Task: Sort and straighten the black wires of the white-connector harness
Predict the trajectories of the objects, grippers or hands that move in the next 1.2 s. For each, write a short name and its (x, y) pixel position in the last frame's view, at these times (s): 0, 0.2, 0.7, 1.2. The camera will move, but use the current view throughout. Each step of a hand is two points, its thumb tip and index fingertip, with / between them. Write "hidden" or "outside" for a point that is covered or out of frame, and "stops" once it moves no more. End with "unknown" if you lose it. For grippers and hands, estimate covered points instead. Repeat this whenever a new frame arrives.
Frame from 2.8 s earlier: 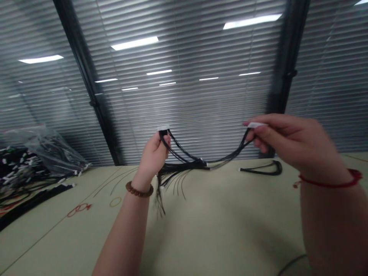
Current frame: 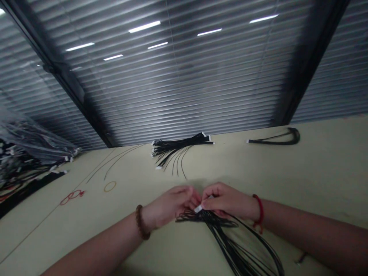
black wire harness with white connectors: (236, 242) (223, 235) (201, 224) (194, 229)
left hand: (199, 188)/(200, 200) (205, 208)/(202, 208) (197, 205)/(196, 208) (194, 211)/(195, 209)
right hand: (197, 203)/(196, 207) (197, 208)/(201, 214) (192, 209)/(199, 205) (196, 227)/(194, 212)

